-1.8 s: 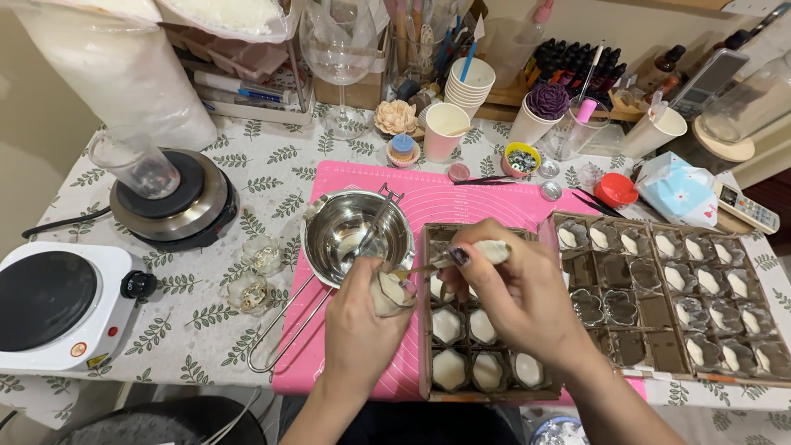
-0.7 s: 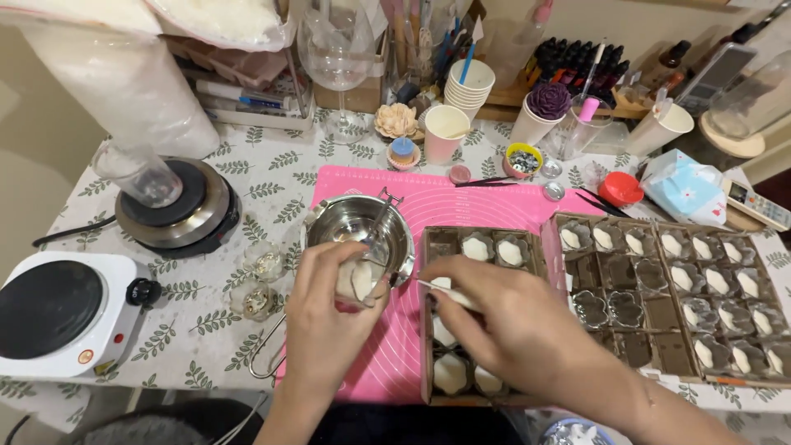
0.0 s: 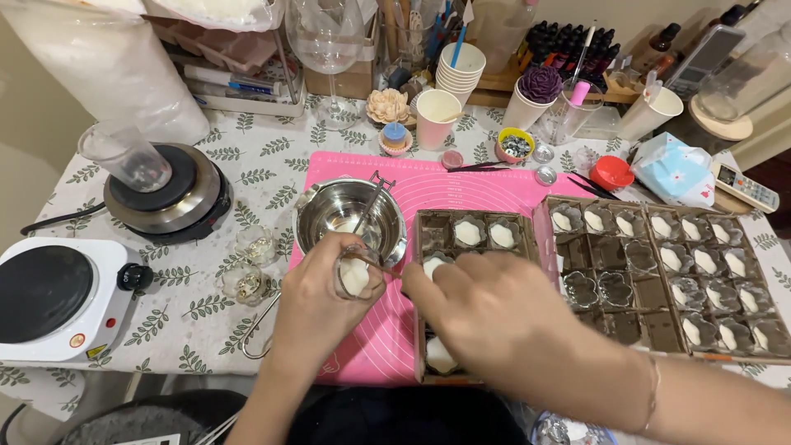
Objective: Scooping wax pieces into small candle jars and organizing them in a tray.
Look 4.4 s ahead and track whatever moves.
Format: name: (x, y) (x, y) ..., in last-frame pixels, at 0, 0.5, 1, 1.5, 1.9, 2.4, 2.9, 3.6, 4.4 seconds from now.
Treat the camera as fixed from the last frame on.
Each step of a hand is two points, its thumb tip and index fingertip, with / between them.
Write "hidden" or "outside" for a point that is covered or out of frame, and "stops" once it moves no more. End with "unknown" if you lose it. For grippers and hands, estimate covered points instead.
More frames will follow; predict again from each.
small gold spoon with white handle: (391, 272) (397, 270) (402, 268) (408, 266) (393, 257) (387, 240) (382, 224) (370, 221) (381, 230)
small flower-shaped glass candle jar: (356, 274) (364, 266) (365, 270) (368, 277) (357, 269) (347, 253) (346, 234) (334, 231) (340, 218)
left hand: (381, 277)/(360, 247) (382, 253)/(351, 240) (382, 258)/(359, 242) (382, 268)/(366, 247) (380, 267)/(360, 238) (368, 271)/(367, 231) (367, 244)/(361, 213) (354, 242)/(349, 206) (364, 229)/(347, 191)
right hand: (446, 314)/(431, 285) (457, 327)/(444, 306) (428, 313)/(433, 306) (420, 278)/(418, 273) (412, 270)/(410, 264) (425, 260)/(408, 236) (405, 238)/(412, 234) (397, 235)/(404, 231) (408, 256)/(415, 256)

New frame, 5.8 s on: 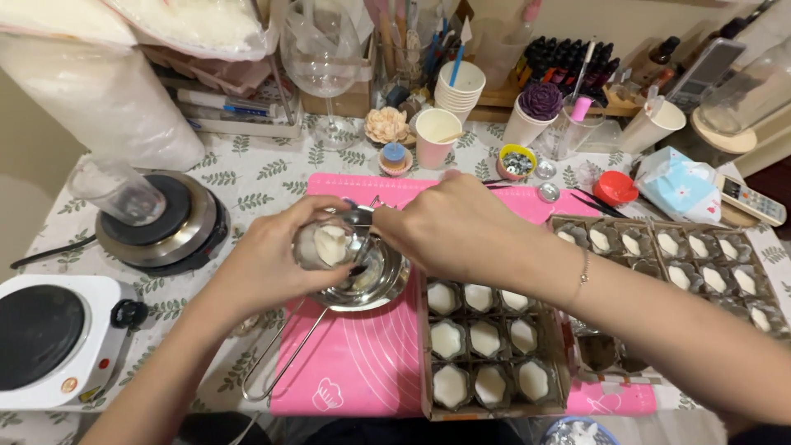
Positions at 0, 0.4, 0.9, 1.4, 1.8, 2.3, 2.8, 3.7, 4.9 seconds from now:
small gold spoon with white handle: (367, 227) (366, 228) (362, 238) (359, 247) (357, 255) (335, 252) (351, 247) (351, 259) (334, 265)
small flower-shaped glass candle jar: (325, 245) (323, 240) (336, 236) (304, 236) (319, 240) (317, 247) (321, 243) (321, 247) (314, 246)
left hand: (346, 264)/(340, 213) (338, 260)/(334, 217) (315, 239)/(332, 215) (323, 268)/(317, 211) (335, 267)/(330, 211) (324, 265)/(326, 216) (338, 257)/(328, 213) (349, 254)/(327, 220) (343, 247)/(318, 217)
right hand: (389, 234)/(410, 228) (404, 238)/(412, 234) (434, 270)/(449, 266) (440, 256)/(432, 240) (374, 269)/(375, 253) (387, 276)/(358, 247) (383, 275)/(374, 249) (382, 284)/(378, 265) (352, 281)/(361, 275)

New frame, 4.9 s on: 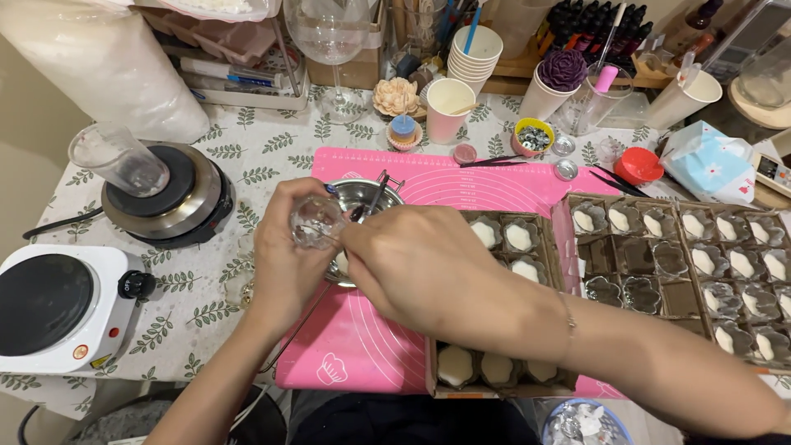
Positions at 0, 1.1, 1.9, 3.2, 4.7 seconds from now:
small gold spoon with white handle: (335, 242) (347, 247) (334, 250) (331, 235) (357, 249)
small flower-shaped glass candle jar: (316, 222) (314, 230) (301, 228) (313, 215) (322, 240)
left hand: (347, 224)/(320, 193) (343, 243)/(321, 196) (336, 229)/(305, 192) (339, 232)/(313, 185) (338, 265)/(327, 209)
right hand: (353, 259)/(363, 253) (367, 273)/(379, 268) (364, 269)/(364, 263) (372, 284)/(358, 244) (390, 281)/(382, 257)

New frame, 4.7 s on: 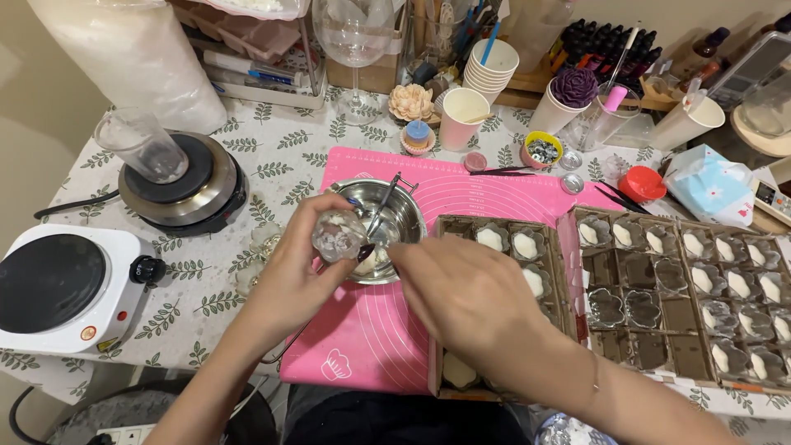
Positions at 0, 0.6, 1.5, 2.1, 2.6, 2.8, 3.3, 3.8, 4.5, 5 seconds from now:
small gold spoon with white handle: (377, 246) (380, 238) (378, 216) (418, 236) (431, 270) (493, 256) (559, 288) (559, 274) (564, 244) (537, 239)
small flower-shaped glass candle jar: (337, 236) (344, 230) (350, 216) (343, 212) (342, 215) (391, 225) (469, 243) hidden hidden (459, 239)
small flower-shaped glass candle jar: (489, 240) (489, 240) (489, 240) (489, 240) (489, 240) (489, 240) (489, 240) (489, 240) (458, 223) (429, 207)
left hand: (350, 262)/(344, 206) (351, 253)/(355, 198) (338, 238)/(362, 191) (317, 224)/(342, 182) (358, 240)/(333, 187) (411, 252)/(388, 199) (474, 263)/(465, 218) (492, 252)/(487, 200) (501, 254)/(501, 184) (415, 207)/(403, 165)
right hand: (407, 280)/(402, 256) (401, 254)/(400, 242) (400, 232)/(402, 215) (439, 268)/(435, 249) (453, 297)/(443, 275) (515, 292)/(503, 266) (581, 323)/(577, 299) (578, 300)/(573, 276) (580, 267)/(575, 248) (550, 263)/(544, 244)

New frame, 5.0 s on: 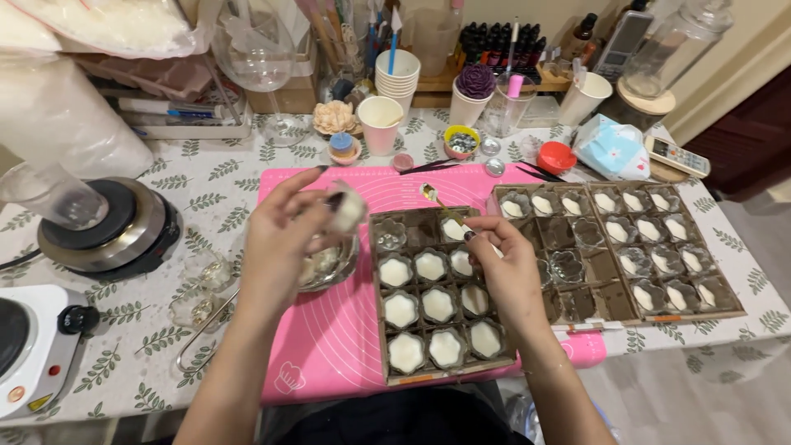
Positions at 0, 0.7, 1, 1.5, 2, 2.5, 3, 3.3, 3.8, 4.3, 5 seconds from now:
small gold spoon with white handle: (457, 220) (309, 249) (306, 243) (306, 231) (312, 231) (323, 229) (314, 220) (312, 230) (316, 233) (320, 224) (321, 225)
small flower-shaped glass candle jar: (346, 208) (280, 243) (286, 241) (282, 239) (292, 246) (301, 247) (284, 237) (283, 241) (283, 230) (291, 229) (297, 242)
left hand: (330, 208)/(318, 174) (302, 254)/(278, 219) (295, 254)/(274, 213) (296, 246)/(278, 215) (300, 252)/(290, 220) (311, 252)/(301, 222) (298, 239)/(283, 210) (295, 243)/(285, 215) (294, 233)/(281, 208) (301, 240)/(294, 207) (309, 268)/(305, 231)
right hand: (471, 239)/(465, 223) (337, 279)/(330, 255) (323, 268)/(332, 265) (323, 246)/(330, 241) (333, 238)/(333, 234) (345, 232)/(344, 228) (332, 225)/(334, 222) (332, 236)/(336, 239) (335, 244)/(329, 244) (340, 232)/(346, 238) (338, 225)/(351, 225)

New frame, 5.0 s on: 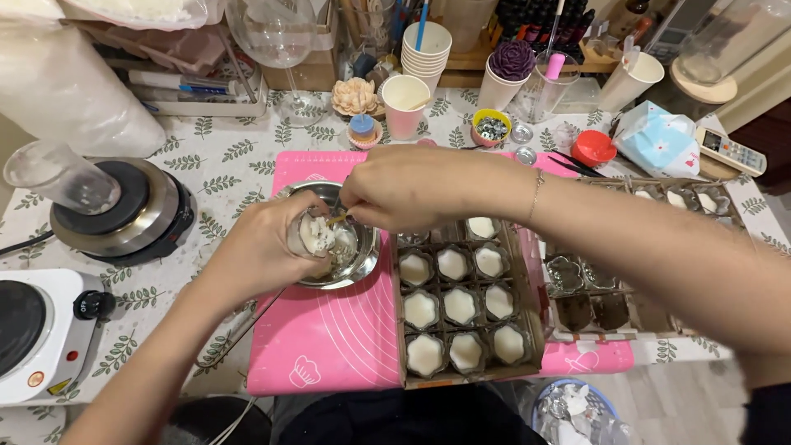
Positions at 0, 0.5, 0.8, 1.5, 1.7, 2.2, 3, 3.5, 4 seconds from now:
small gold spoon with white handle: (340, 218) (335, 208) (323, 208) (329, 211) (327, 213) (337, 204) (334, 220) (345, 223) (347, 223)
small flower-shaped glass candle jar: (314, 234) (303, 219) (290, 206) (295, 201) (296, 204) (301, 204) (315, 222) (322, 235) (326, 241)
left hand: (326, 261)/(323, 221) (318, 250)/(314, 217) (314, 225)/(301, 196) (315, 218)/(295, 194) (314, 222)/(284, 190) (323, 220)/(299, 181) (325, 238)/(308, 208) (337, 246)/(323, 216) (346, 250)/(328, 220)
right hand: (359, 218)/(372, 218) (352, 212)/(358, 210) (340, 215)/(346, 216) (349, 225)/(359, 221) (348, 226)/(350, 216) (363, 222)/(357, 208) (356, 233)/(367, 234) (367, 227)/(376, 228) (369, 219)/(374, 221)

